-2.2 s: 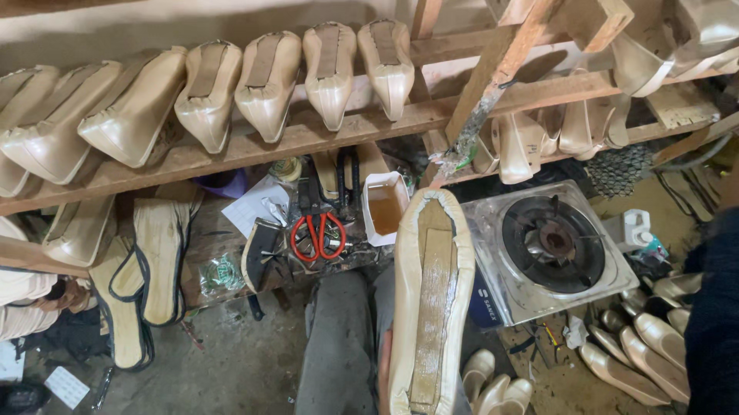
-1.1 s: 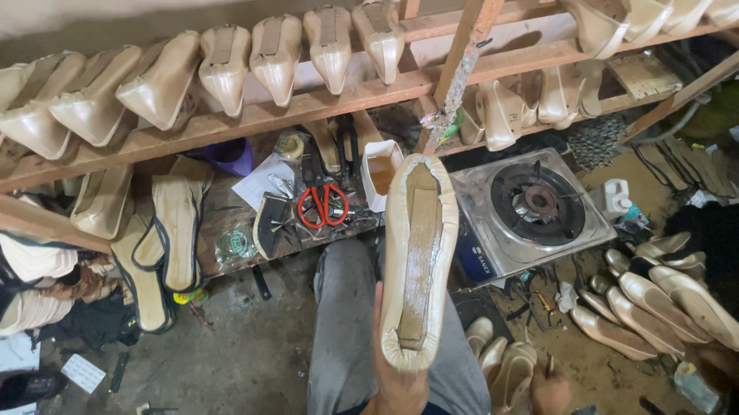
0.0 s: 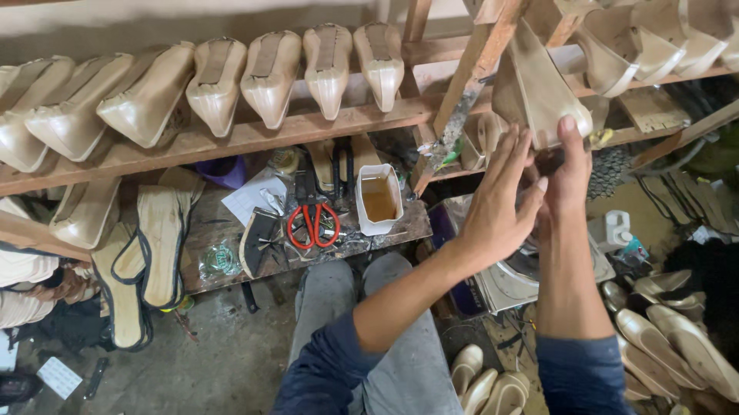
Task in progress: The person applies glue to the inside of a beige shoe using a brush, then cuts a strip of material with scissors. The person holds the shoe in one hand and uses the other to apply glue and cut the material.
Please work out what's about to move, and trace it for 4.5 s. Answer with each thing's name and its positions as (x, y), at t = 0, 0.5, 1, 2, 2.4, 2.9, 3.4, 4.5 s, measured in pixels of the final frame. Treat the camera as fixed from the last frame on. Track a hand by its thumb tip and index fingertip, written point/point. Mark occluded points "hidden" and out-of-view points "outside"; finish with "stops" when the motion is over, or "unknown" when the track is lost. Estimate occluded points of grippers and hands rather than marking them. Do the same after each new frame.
beige shoe on last with glued sole strip: (537, 86) (463, 45) (460, 46) (460, 46) (460, 46) (460, 46) hidden hidden
beige shoe on last with plain sole: (608, 52) (608, 52) (608, 52) (613, 49) (630, 100) (419, 399) (352, 398) (320, 334)
glue brush: (599, 139) (519, 70) (523, 96) (649, 44) (582, 157) (488, 314) (426, 208) (424, 184)
left hand: (544, 196)/(528, 133) (424, 304)/(425, 263) (388, 310)/(386, 273) (307, 332)/(298, 302) (351, 332)/(352, 303) (366, 392)/(409, 377) (314, 398)/(367, 351) (295, 320)/(347, 300)
right hand: (564, 125)/(551, 118) (489, 75)/(490, 75) (491, 92)/(494, 80) (624, 48)/(660, 34) (669, 144)/(647, 141) (474, 317)/(465, 320) (445, 194)/(422, 198) (400, 188)/(402, 171)

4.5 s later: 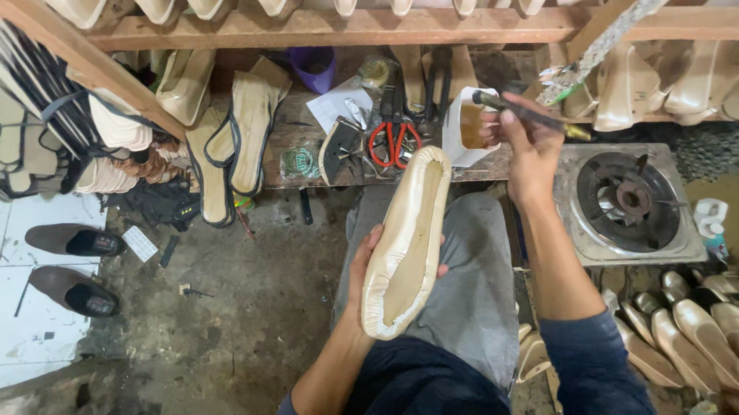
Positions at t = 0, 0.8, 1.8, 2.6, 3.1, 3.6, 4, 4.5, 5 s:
beige shoe on last with plain sole: (406, 242) (453, 237) (457, 254) (485, 267) (490, 265) (447, 264) (443, 269) (449, 239) (449, 237)
glue brush: (531, 116) (450, 238) (464, 102) (475, 126) stops
left hand: (373, 228)/(422, 221) (379, 241)/(392, 214) (409, 270)/(404, 252) (433, 297)/(424, 267) (435, 292)/(431, 266) (332, 178)/(333, 174) (320, 149)/(331, 143) (318, 145)/(329, 138) (311, 144)/(323, 136)
right hand: (500, 118)/(505, 101) (443, 260)/(451, 206) (472, 118)/(488, 101) (444, 272)/(446, 260) (447, 265)/(450, 260) (422, 251)/(430, 230) (409, 290)/(419, 239) (412, 259)/(416, 210) (413, 255)/(418, 209)

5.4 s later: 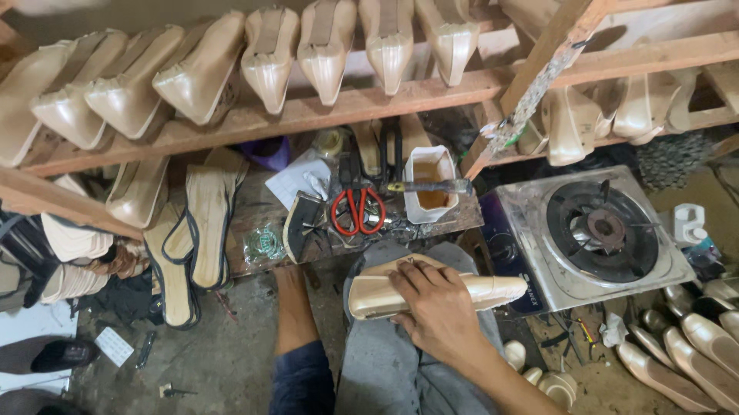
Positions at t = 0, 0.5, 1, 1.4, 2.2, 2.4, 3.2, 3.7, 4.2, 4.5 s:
beige shoe on last with plain sole: (434, 289) (430, 288) (433, 287) (430, 286) (439, 284) (444, 285) (457, 280) stops
tan sheet of material: hidden hidden (246, 283) (241, 286) (230, 292) (235, 295) (226, 298) (227, 303) (199, 346) (196, 371)
left hand: (268, 215)/(280, 202) (271, 213)/(286, 200) (263, 243)/(278, 223) (282, 219)/(298, 205) (284, 245)/(290, 234) (289, 235)/(299, 221) (298, 230)/(308, 223) (272, 251)/(270, 239) (245, 307)/(248, 297) (236, 348)/(238, 334)
right hand: (396, 323)/(393, 273) (391, 321)/(388, 272) (395, 318)/(391, 269) (393, 321)/(388, 272) (403, 320)/(398, 271) (406, 320)/(401, 266) (321, 237)/(346, 238) (306, 198)/(324, 200) (307, 200)/(327, 204) (300, 213)/(322, 215)

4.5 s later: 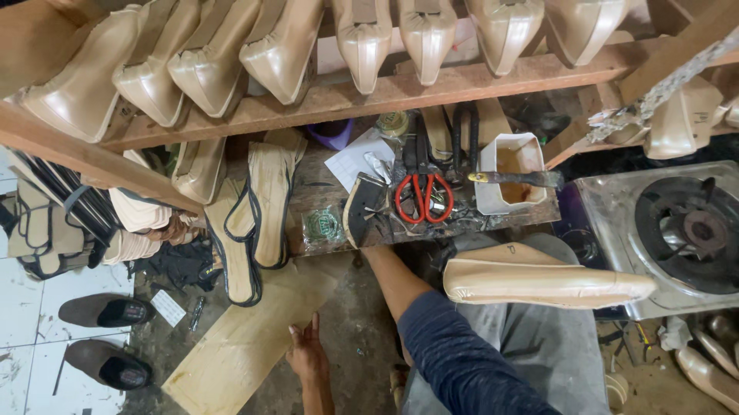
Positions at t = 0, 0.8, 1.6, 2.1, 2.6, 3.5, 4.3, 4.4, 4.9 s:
tan sheet of material: (248, 340) (239, 364) (556, 276) (561, 296) (558, 307) (569, 324) (595, 290) (598, 294) (588, 291)
red-handled scissors: (423, 184) (423, 184) (423, 184) (423, 184) (410, 183) (435, 209) outside (499, 403) (492, 403)
left hand: (285, 322)/(285, 307) (238, 412)/(240, 378) (403, 248)/(409, 229) (398, 324)/(410, 306) (444, 328)/(456, 305) (462, 340)/(468, 316) (468, 301)/(460, 267) (471, 305)/(463, 269) (467, 318)/(457, 283)
right hand: (352, 192)/(370, 195) (409, 353)/(413, 299) (704, 347)/(684, 303) (671, 325)/(662, 296) (412, 196)/(417, 196) (453, 232)/(451, 185) outside outside/(464, 395) (468, 414)/(457, 388)

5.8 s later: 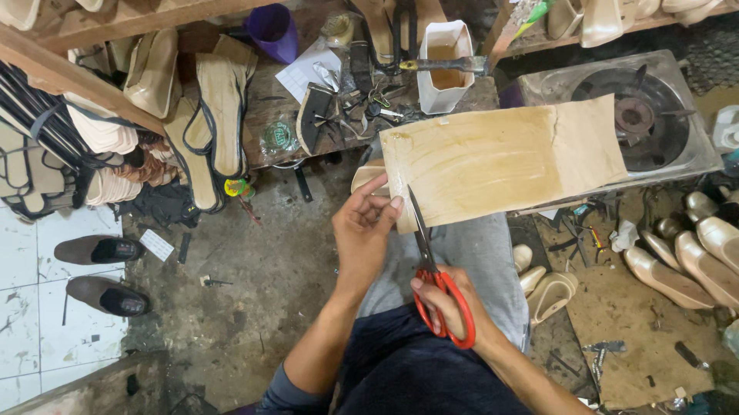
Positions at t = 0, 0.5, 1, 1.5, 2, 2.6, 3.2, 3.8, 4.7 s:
tan sheet of material: (503, 161) (508, 167) (526, 166) (523, 171) (526, 168) (508, 151) (501, 150) (482, 141) (478, 154)
red-handled scissors: (433, 274) (434, 259) (438, 244) (469, 239) (472, 228) (479, 273) (440, 258) (437, 254) (467, 254)
narrow tan strip: hidden hidden (420, 224) (346, 116) (338, 84) (341, 94) stops
left hand: (402, 207)/(392, 178) (405, 201)/(398, 183) (417, 210)/(415, 202) (341, 115)/(343, 104) (360, 128)/(361, 114) (420, 206)/(424, 191) (408, 200)/(393, 159) (400, 203)/(384, 163) (390, 196)/(375, 161)
right hand: (416, 279)/(420, 294) (420, 270)/(428, 288) (423, 251)/(424, 268) (451, 256)/(467, 270) (453, 242)/(464, 254) (455, 290)/(463, 298) (426, 272)/(425, 272) (426, 263)/(434, 277) (464, 283)/(472, 291)

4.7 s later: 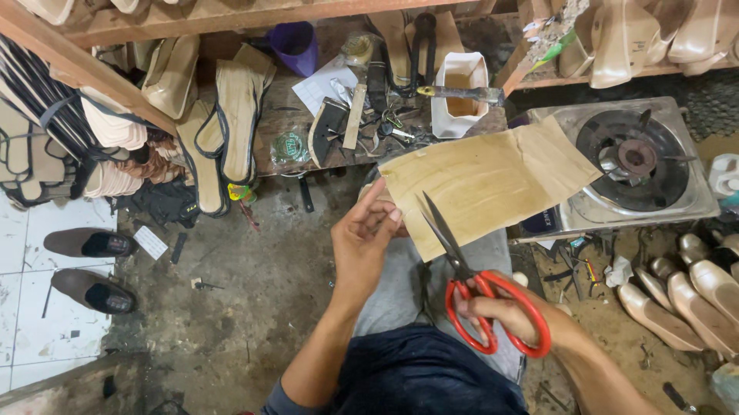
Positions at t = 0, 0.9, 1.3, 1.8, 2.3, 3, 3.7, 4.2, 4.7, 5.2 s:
tan sheet of material: (487, 182) (529, 193) (542, 188) (515, 204) (495, 194) (497, 195) (500, 202) (504, 206) (521, 203) (515, 211)
red-handled scissors: (470, 280) (448, 255) (474, 247) (513, 265) (466, 333) (443, 301) (438, 279) (461, 286) (449, 276) (491, 286)
narrow tan strip: hidden (400, 223) (344, 109) stops
narrow tan strip: hidden hidden hidden hidden hidden hidden hidden (417, 248) (375, 194) (358, 114)
left hand: (397, 215)/(384, 179) (384, 228)/(380, 201) (355, 169)/(365, 153) (441, 261)/(447, 246) (405, 226)/(396, 190) (409, 233)/(399, 197) (414, 245)/(404, 212) (408, 232)/(405, 218) (366, 185)/(364, 170) (425, 246)/(429, 225)
right hand: (464, 309)/(471, 318) (436, 268)/(445, 279) (454, 262)/(466, 278) (485, 284)/(490, 292) (456, 348)/(456, 348) (426, 306)/(432, 318) (423, 284)/(425, 298) (453, 300)/(455, 312) (432, 286)/(445, 305) (480, 313)/(475, 314)

